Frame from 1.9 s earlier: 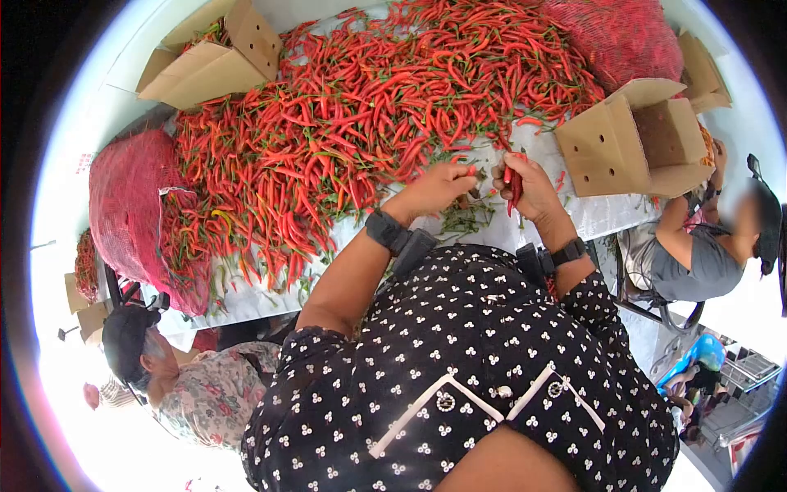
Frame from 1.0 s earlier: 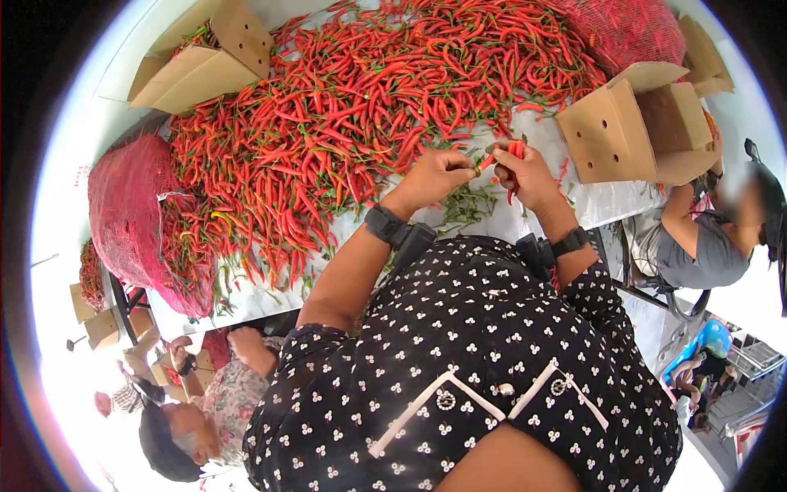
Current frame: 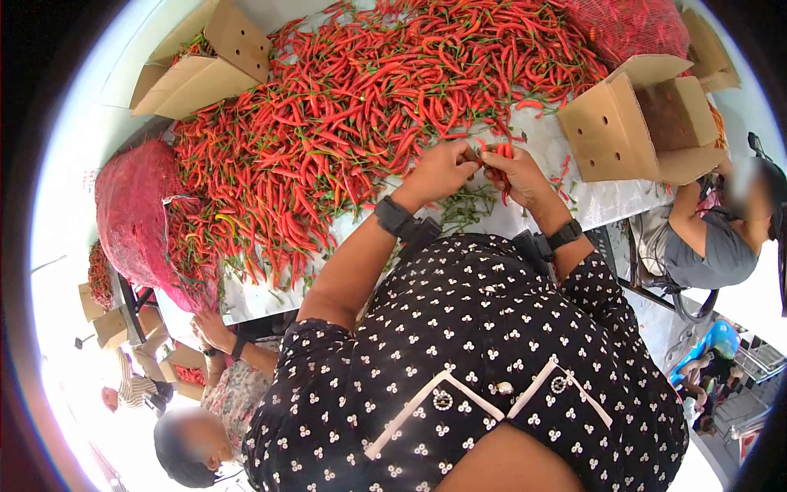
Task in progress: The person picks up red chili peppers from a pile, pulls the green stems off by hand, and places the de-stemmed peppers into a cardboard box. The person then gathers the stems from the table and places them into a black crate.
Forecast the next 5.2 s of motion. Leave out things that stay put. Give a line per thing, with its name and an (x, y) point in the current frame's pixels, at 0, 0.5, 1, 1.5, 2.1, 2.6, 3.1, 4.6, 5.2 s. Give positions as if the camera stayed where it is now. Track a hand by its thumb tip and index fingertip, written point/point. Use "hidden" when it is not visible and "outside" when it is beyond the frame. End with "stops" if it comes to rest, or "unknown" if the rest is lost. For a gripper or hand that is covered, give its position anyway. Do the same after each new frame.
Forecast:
bunch of red chili peppers: (502, 167) (518, 178) (493, 168) (489, 169) (501, 176) (507, 165) (510, 166) hidden hidden
left hand: (476, 166)/(472, 163) (462, 143)/(465, 134) (470, 150)/(468, 153) (462, 150)/(460, 166) (444, 166)/(437, 159) (459, 170)/(460, 163) (461, 173)/(458, 169) (425, 135)/(427, 135) (442, 145)/(445, 154)
right hand: (485, 154)/(484, 154) (511, 155)/(507, 159) (475, 159)/(475, 160) (472, 176)/(468, 168) (487, 163)/(487, 167) (491, 150)/(490, 156) (492, 153)/(491, 156) (568, 110)/(569, 98) (457, 172)/(453, 161)

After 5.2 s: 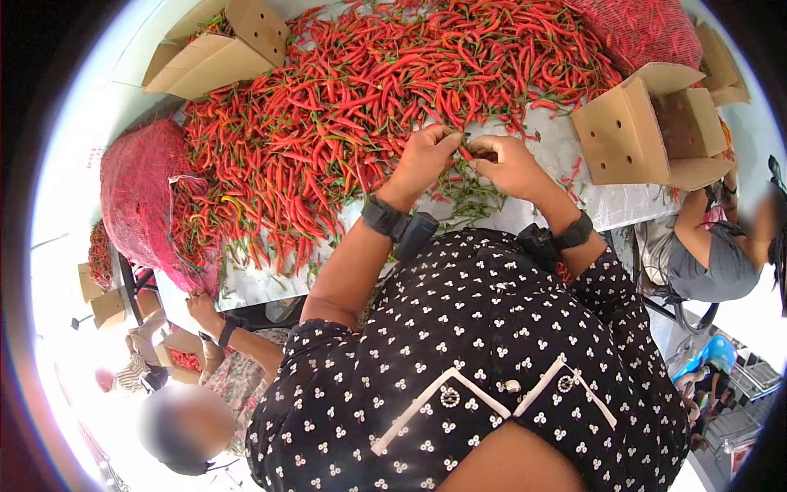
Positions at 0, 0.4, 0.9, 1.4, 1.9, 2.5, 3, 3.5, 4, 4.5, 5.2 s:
bunch of red chili peppers: hidden (492, 144) (488, 145) (480, 148) (471, 153) (501, 156) (497, 145) (493, 147) (497, 169) (514, 138) (499, 149)
left hand: (460, 136)/(462, 146) (432, 142)/(423, 137) (464, 152)/(456, 142) (468, 145)/(465, 141) (451, 141)/(457, 149) (439, 163)/(437, 155) (452, 164)/(445, 157) (464, 168)/(464, 160) (452, 163)/(450, 154) (452, 152)/(446, 141) (463, 149)/(461, 157)
right hand: (473, 165)/(469, 154) (491, 156)/(484, 147) (478, 152)/(481, 154) (472, 157)/(470, 160) (465, 165)/(473, 168) (488, 156)/(487, 160) (477, 158)/(482, 152) (474, 158)/(478, 154) (479, 170)/(478, 170) (492, 145)/(495, 143) (482, 142)/(481, 143)

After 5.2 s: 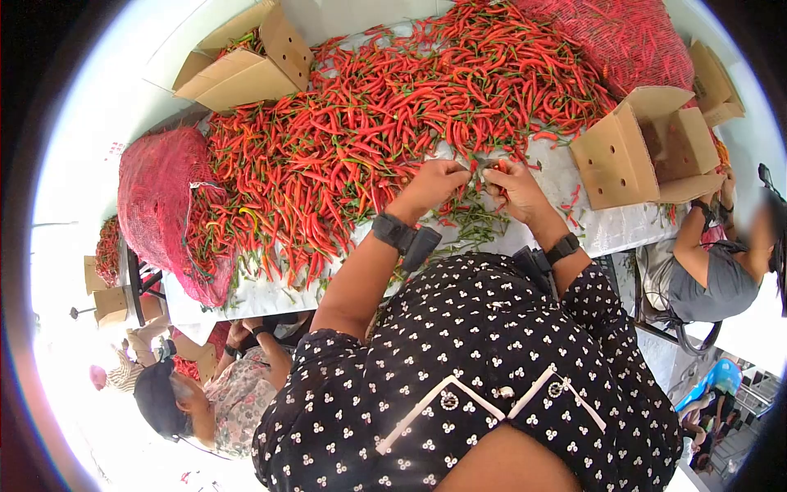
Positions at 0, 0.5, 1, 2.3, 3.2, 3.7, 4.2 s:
bunch of red chili peppers: (502, 175) (496, 174) (493, 178) (494, 187) (508, 194) (503, 182) (504, 174)
left hand: (469, 175)/(467, 183) (475, 167)/(474, 163) (472, 168)/(471, 176) (469, 195)/(469, 189) (438, 173)/(440, 162) (469, 180)/(465, 179) (480, 193)/(477, 190)
right hand: (487, 169)/(486, 170) (483, 176)/(481, 179) (478, 185)/(477, 189) (481, 197)/(483, 190) (496, 171)/(491, 177) (482, 168)/(480, 164) (482, 174)/(481, 174)

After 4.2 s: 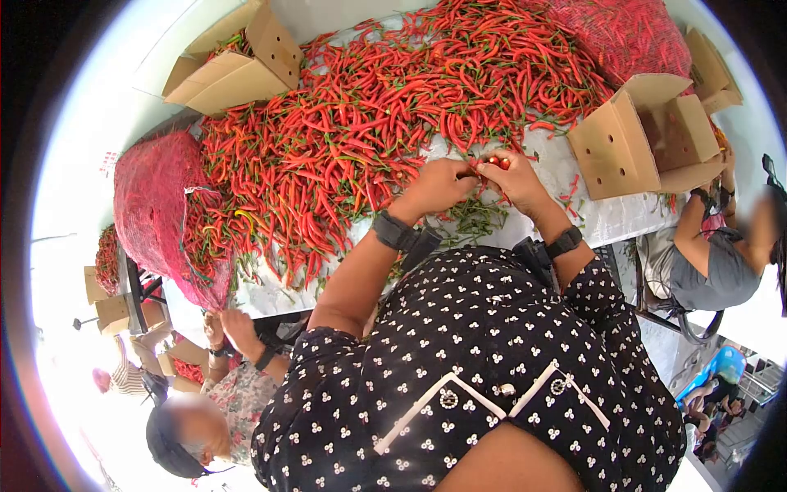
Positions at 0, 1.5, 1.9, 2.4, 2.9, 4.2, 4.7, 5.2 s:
bunch of red chili peppers: (500, 166) (496, 179) (504, 181) (699, 112) hidden hidden hidden hidden
bunch of red chili peppers: hidden hidden hidden hidden hidden (473, 179) (474, 176) (487, 167)
left hand: (476, 187)/(473, 183) (475, 169)/(474, 165) (428, 142)/(437, 137) (428, 189)/(431, 184) (449, 174)/(445, 172) (454, 173)/(455, 183) (464, 168)/(462, 180) (455, 176)/(452, 175)
right hand: (478, 167)/(477, 167) (479, 174)/(477, 177) (496, 165)/(489, 165) (683, 96)/(695, 94) (485, 165)/(484, 165) (464, 187)/(463, 186) (464, 185)/(463, 180) (478, 172)/(474, 173)

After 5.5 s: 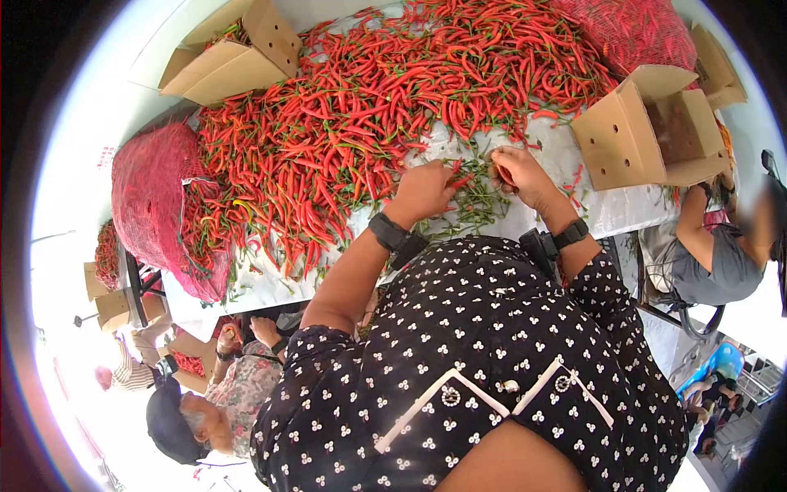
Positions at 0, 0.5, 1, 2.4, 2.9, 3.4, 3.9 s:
bunch of red chili peppers: (504, 175) (483, 176) (490, 162) (484, 152) (502, 137) (510, 166) (494, 167)
left hand: (453, 189)/(445, 181) (457, 179)/(455, 175) (454, 164)/(446, 166) (460, 160)/(462, 154) (439, 141)/(439, 145) (435, 187)/(432, 181) (406, 195)/(403, 186)
right hand: (493, 153)/(491, 164) (478, 183)/(482, 174) (474, 171)/(491, 174) (479, 155)/(474, 161) (486, 143)/(485, 142) (496, 145)/(490, 156) (479, 155)/(480, 164)

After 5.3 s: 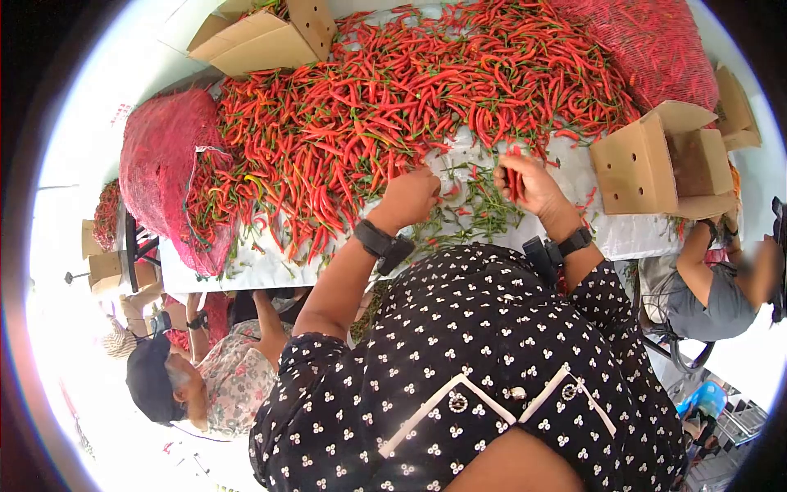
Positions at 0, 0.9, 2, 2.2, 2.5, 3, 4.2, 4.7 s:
bunch of red chili peppers: (514, 178) (514, 173) (520, 163) (531, 165) (519, 163) (508, 167) (528, 142) (539, 157)
left hand: (434, 199)/(434, 191) (451, 146)/(449, 139) (487, 159)/(484, 163) (454, 168)/(447, 161) (447, 191)/(448, 180) (469, 171)/(465, 166) (503, 146)/(503, 148) (500, 157)/(498, 165)
right hand: (505, 153)/(503, 163) (497, 160)/(497, 156) (514, 137)/(510, 141) (526, 144)/(519, 143) (508, 152)/(502, 152) (487, 162)/(492, 162) (510, 135)/(510, 141) (536, 131)/(527, 137)

